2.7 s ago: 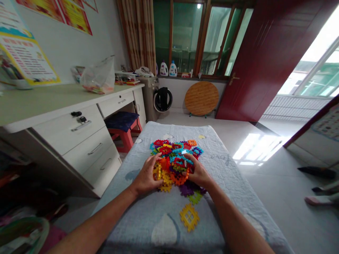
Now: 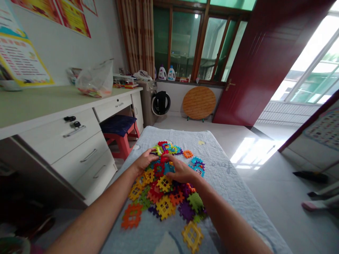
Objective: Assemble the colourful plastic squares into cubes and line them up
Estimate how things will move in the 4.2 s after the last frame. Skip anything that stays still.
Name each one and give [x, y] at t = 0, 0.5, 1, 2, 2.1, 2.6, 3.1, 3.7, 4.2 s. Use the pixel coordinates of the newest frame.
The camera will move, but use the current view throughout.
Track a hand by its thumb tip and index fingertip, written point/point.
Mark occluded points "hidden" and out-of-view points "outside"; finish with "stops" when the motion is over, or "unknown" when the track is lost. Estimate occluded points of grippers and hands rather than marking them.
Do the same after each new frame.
pile of colourful plastic squares: [164, 186] [170, 188] [173, 186] [171, 190] [171, 192] [172, 182] [172, 182] [174, 175] [176, 178]
left hand: [160, 156]/[159, 150] [173, 146]/[174, 146] [178, 152]/[176, 149] outside/[185, 206] [177, 250]/[184, 203] [179, 201]/[181, 179] [146, 237]/[145, 190] [159, 212]/[159, 176] [146, 189]/[143, 174]
right hand: [169, 175]/[162, 157] [203, 164]/[201, 160] [200, 167]/[196, 159] [199, 166]/[197, 159] [197, 183]/[196, 165] [193, 202]/[193, 172] outside/[190, 196] [189, 199]/[191, 176] [162, 222]/[156, 194]

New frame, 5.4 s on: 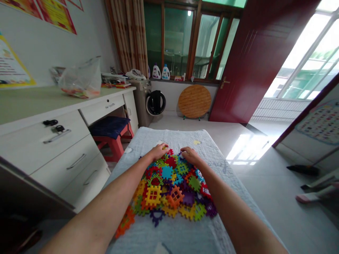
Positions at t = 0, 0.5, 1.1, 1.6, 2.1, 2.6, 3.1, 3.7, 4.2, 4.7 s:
blue plastic square: hidden hidden hidden [205, 179] [205, 179] [211, 167] [211, 168] [211, 164] hidden hidden
blue plastic square: hidden hidden hidden [189, 161] [189, 161] [189, 161] [189, 161] [189, 161] [189, 161] [192, 152]
left hand: [170, 149]/[169, 148] [171, 165]/[176, 153] [139, 229]/[140, 184] [139, 222]/[141, 179] [145, 185]/[145, 169] [135, 167]/[135, 164] [137, 170]/[137, 167] [139, 171]/[139, 168] [141, 170]/[142, 168] [141, 170]/[142, 169]
right hand: [182, 153]/[179, 151] [187, 160]/[181, 157] [167, 153]/[167, 156] [195, 157]/[191, 154] [204, 172]/[202, 165] [209, 173]/[209, 162] [209, 169]/[206, 164] [213, 171]/[208, 157] [201, 165]/[195, 156] [195, 154]/[192, 154]

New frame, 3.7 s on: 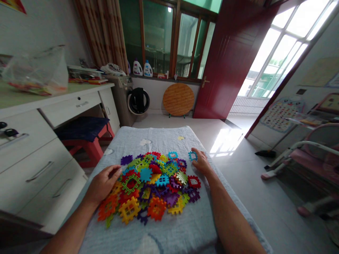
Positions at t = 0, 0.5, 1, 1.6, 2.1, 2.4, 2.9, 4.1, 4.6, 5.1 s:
blue plastic square: [193, 156] hidden hidden [191, 158] [191, 157] [191, 157] [192, 156] [192, 146] stops
blue plastic square: [173, 156] [173, 156] [176, 147] [192, 155] [195, 153] [191, 155] [192, 154] [192, 145] stops
red plastic square: [193, 182] [193, 182] [193, 182] [193, 182] [193, 182] [193, 182] [193, 182] [193, 182] [192, 178] [196, 168]
right hand: [195, 162]/[191, 150] [184, 158]/[179, 151] [179, 148]/[176, 149] [192, 156]/[193, 151] [193, 154]/[197, 147] [188, 157]/[193, 152] [190, 158]/[193, 151] [190, 148]/[191, 145] [192, 187]/[188, 176] [192, 164]/[195, 163]

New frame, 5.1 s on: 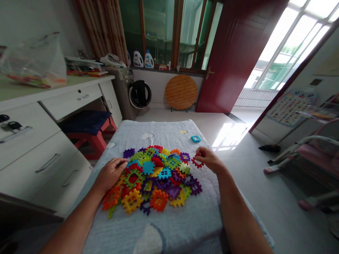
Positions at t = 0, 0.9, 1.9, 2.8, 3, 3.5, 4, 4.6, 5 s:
red plastic square: [198, 162] [196, 157] hidden [196, 159] [195, 157] [197, 158] [197, 156] [186, 140] [186, 140]
red plastic window square: hidden hidden [180, 168] [195, 157] [194, 156] [197, 156] [197, 155] [186, 139] [186, 140]
right hand: [194, 157]/[197, 156] [180, 174]/[178, 162] [188, 168]/[182, 163] [199, 162]/[195, 160] [196, 161]/[195, 153] [195, 162]/[196, 152] [197, 159]/[197, 150] [187, 144]/[184, 134] [190, 140]/[187, 129]

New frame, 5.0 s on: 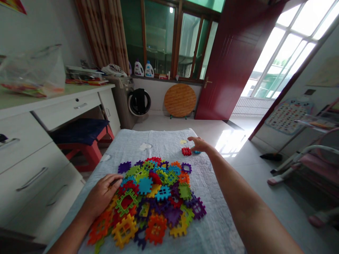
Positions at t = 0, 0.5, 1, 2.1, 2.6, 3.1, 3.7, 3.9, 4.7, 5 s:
red plastic square: hidden hidden hidden hidden hidden [154, 161] [154, 161] [152, 159] [176, 165] [182, 163]
right hand: [191, 151]/[187, 140] [189, 156]/[184, 149] [200, 154]/[194, 144] [188, 157]/[184, 148] [182, 155]/[177, 143] [159, 193]/[152, 179] [160, 163]/[156, 157] [154, 164]/[152, 153] [183, 162]/[179, 155] [189, 161]/[184, 153]

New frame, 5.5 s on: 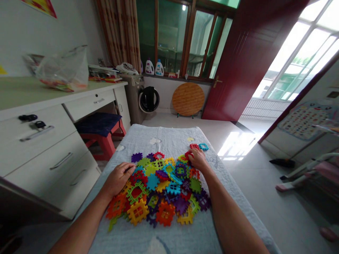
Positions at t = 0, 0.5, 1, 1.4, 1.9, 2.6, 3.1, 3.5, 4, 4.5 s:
red plastic square: [189, 155] [191, 154] [189, 153] [189, 154] [201, 156] [201, 155] [194, 145] stops
lime green plastic square: hidden hidden hidden hidden [180, 158] [180, 158] [180, 158] [180, 158] [180, 157] [184, 151]
right hand: [189, 155]/[187, 153] [190, 157]/[190, 149] [187, 157]/[188, 152] [188, 159]/[188, 150] [201, 160]/[200, 150] [200, 160]/[202, 156] [195, 149]/[193, 142] [195, 150]/[193, 142] [184, 160]/[177, 157] [187, 152]/[184, 150]

